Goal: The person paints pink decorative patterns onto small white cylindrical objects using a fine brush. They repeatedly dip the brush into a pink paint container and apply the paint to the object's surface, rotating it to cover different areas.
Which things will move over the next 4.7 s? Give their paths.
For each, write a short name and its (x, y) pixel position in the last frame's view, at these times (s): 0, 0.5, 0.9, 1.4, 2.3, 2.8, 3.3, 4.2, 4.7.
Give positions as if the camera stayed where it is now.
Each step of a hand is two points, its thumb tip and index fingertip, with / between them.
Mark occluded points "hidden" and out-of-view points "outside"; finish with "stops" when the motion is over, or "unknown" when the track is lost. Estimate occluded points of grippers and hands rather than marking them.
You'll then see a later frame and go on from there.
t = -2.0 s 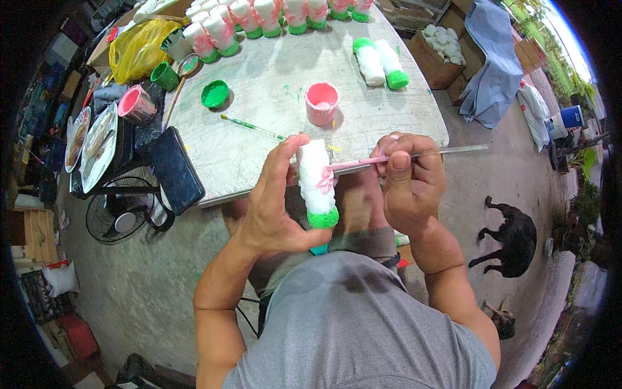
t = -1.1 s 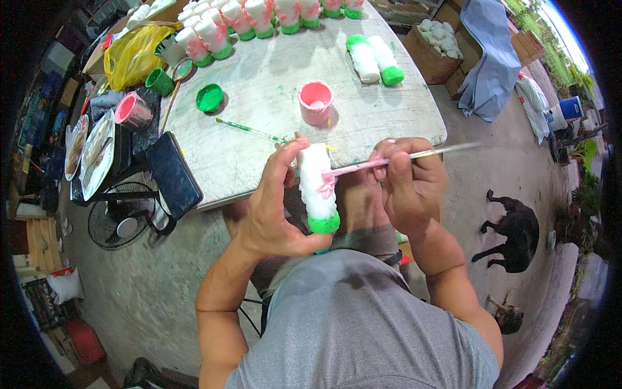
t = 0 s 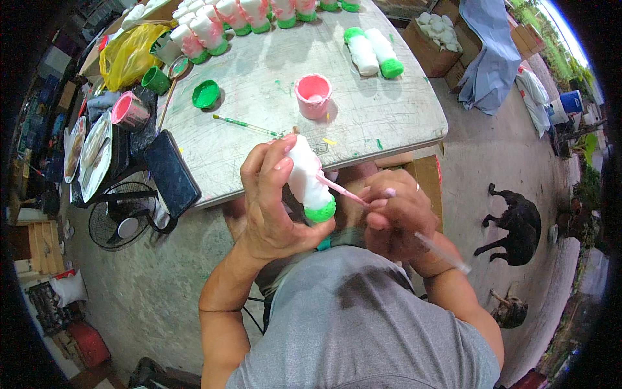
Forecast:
pink paintbrush with clear handle: (391, 220) (398, 166) (401, 166) (396, 200) (386, 161) (397, 177) (395, 180) (407, 182) (393, 156)
left hand: (322, 202)/(290, 156) (324, 204)/(294, 149) (324, 203)/(295, 149) (319, 196)/(297, 146) (326, 195)/(286, 140) (326, 197)/(283, 137) (332, 200)/(282, 134) (331, 205)/(275, 130) (334, 209)/(274, 124)
right hand: (360, 212)/(371, 199) (399, 163)/(394, 158) (399, 160)/(394, 158) (368, 186)/(372, 186) (388, 154)/(381, 157) (387, 172)/(387, 169) (385, 181)/(384, 173) (401, 185)/(399, 173) (407, 151)/(399, 147)

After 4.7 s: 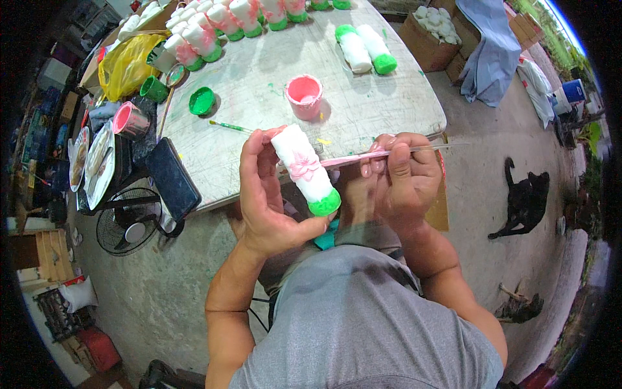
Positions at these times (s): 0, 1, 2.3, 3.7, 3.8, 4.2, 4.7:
white cylindrical candle with green base: (305, 169) (314, 175) (286, 168) (296, 164) (296, 165) (296, 166) (292, 174)
pink paintbrush with clear handle: (385, 153) (395, 146) (387, 142) (366, 175) (365, 178) (384, 176) (380, 206)
left hand: (330, 208)/(263, 128) (329, 206)/(287, 141) (315, 213)/(241, 129) (316, 200)/(256, 131) (316, 200)/(255, 132) (314, 203)/(253, 126) (314, 209)/(246, 129)
right hand: (399, 147)/(391, 144) (398, 136)/(389, 137) (399, 146)/(401, 139) (356, 177)/(371, 169) (352, 179)/(364, 170) (376, 181)/(386, 167) (364, 208)/(380, 197)

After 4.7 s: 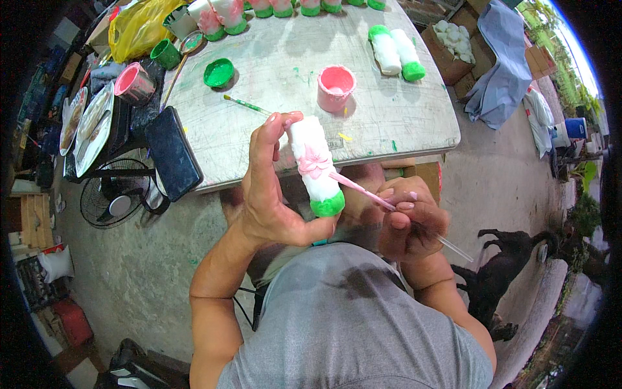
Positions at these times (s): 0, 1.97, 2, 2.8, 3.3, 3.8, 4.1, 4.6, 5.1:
white cylindrical candle with green base: (316, 166) (319, 164) (320, 165) (319, 164) (317, 164) (328, 168) (325, 170) stops
pink paintbrush with clear handle: (400, 212) (400, 178) (400, 174) (396, 169) (414, 170) (424, 182) (416, 180) (410, 182) (410, 182)
left hand: (328, 206)/(277, 110) (337, 219)/(284, 116) (337, 220)/(284, 116) (333, 216)/(280, 115) (335, 201)/(294, 123) (342, 208)/(315, 131) (334, 203)/(316, 124) (328, 201)/(314, 119) (326, 201)/(317, 122)
right hand: (384, 212)/(403, 204) (416, 173)/(411, 170) (413, 168)/(408, 167) (408, 161)/(403, 160) (430, 167)/(423, 165) (440, 172)/(436, 172) (422, 168)/(423, 170) (394, 169)/(401, 175) (395, 170)/(401, 172)

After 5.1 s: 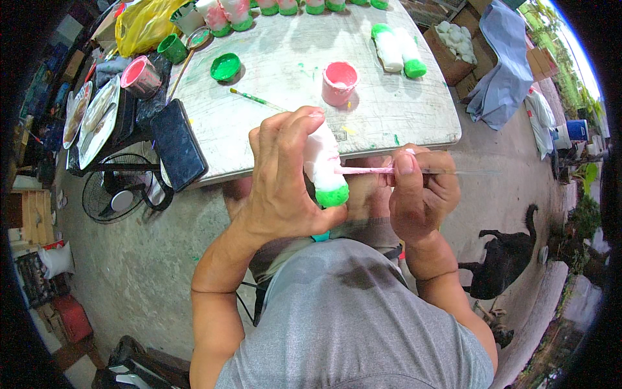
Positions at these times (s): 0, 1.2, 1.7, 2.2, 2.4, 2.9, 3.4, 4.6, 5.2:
white cylindrical candle with green base: (325, 161) (327, 161) (326, 162) (326, 161) (327, 162) (340, 168) (319, 151) stops
pink paintbrush with clear handle: (412, 171) (415, 162) (417, 161) (415, 161) (414, 163) (431, 138) (428, 67) (402, 38) (413, 58)
left hand: (330, 191)/(322, 111) (332, 193)/(324, 110) (332, 193)/(321, 111) (330, 191)/(322, 112) (333, 193)/(323, 114) (344, 210)/(307, 101) (331, 193)/(277, 86) (333, 192)/(289, 88) (334, 193)/(290, 89)
right hand: (397, 160)/(403, 162) (403, 148)/(407, 155) (404, 147)/(409, 154) (401, 149)/(405, 156) (402, 151)/(405, 157) (446, 129)/(440, 132) (404, 56)/(414, 63) (384, 34)/(391, 41) (412, 41)/(407, 52)

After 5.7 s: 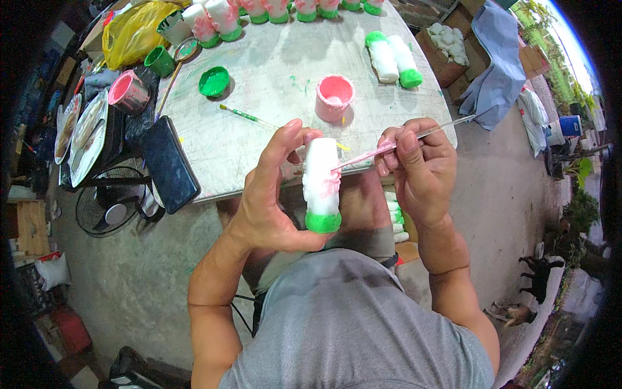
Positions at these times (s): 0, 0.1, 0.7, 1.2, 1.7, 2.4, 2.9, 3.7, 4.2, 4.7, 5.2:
white cylindrical candle with green base: (322, 185) (323, 186) (325, 187) (327, 188) (328, 188) (322, 186) (328, 198) (339, 212) (333, 209) (309, 177) (310, 164)
pink paintbrush with clear handle: (403, 141) (404, 142) (408, 152) (417, 154) (415, 160) (421, 175) (434, 197) (368, 170) (369, 163) (435, 106) (378, 71)
left hand: (327, 220)/(295, 116) (327, 222)/(298, 117) (329, 225)/(301, 120) (332, 223)/(313, 129) (332, 224)/(314, 131) (328, 230)/(292, 138) (337, 262)/(261, 130) (329, 242)/(295, 147) (332, 245)/(288, 143) (315, 223)/(271, 118) (324, 214)/(278, 107)
right hand: (407, 136)/(399, 132) (406, 137)/(399, 134) (400, 150)/(401, 143) (402, 151)/(407, 145) (398, 154)/(405, 150) (442, 171)/(440, 171) (436, 224)/(421, 190) (343, 247)/(352, 174) (346, 250)/(350, 160) (411, 108)/(403, 87) (355, 77)/(360, 81)

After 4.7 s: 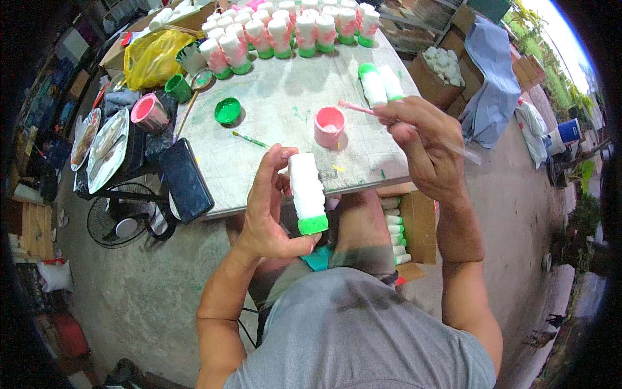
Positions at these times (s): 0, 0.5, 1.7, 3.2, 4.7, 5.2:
white cylindrical candle with green base: (308, 193) (309, 182) (313, 187) (296, 185) stops
pink paintbrush with clear handle: (408, 124) (365, 100) (401, 120) (391, 223) (390, 222) (382, 234)
left hand: (315, 235)/(276, 143) (322, 226)/(282, 134) (323, 229)/(288, 137) (325, 207)/(265, 156) (327, 210)/(267, 153) (329, 210)/(266, 151)
right hand: (387, 128)/(381, 112) (346, 106)/(351, 109) (405, 112)/(391, 117) (368, 224)/(382, 217) (369, 221)/(378, 218) (361, 227)/(367, 225)

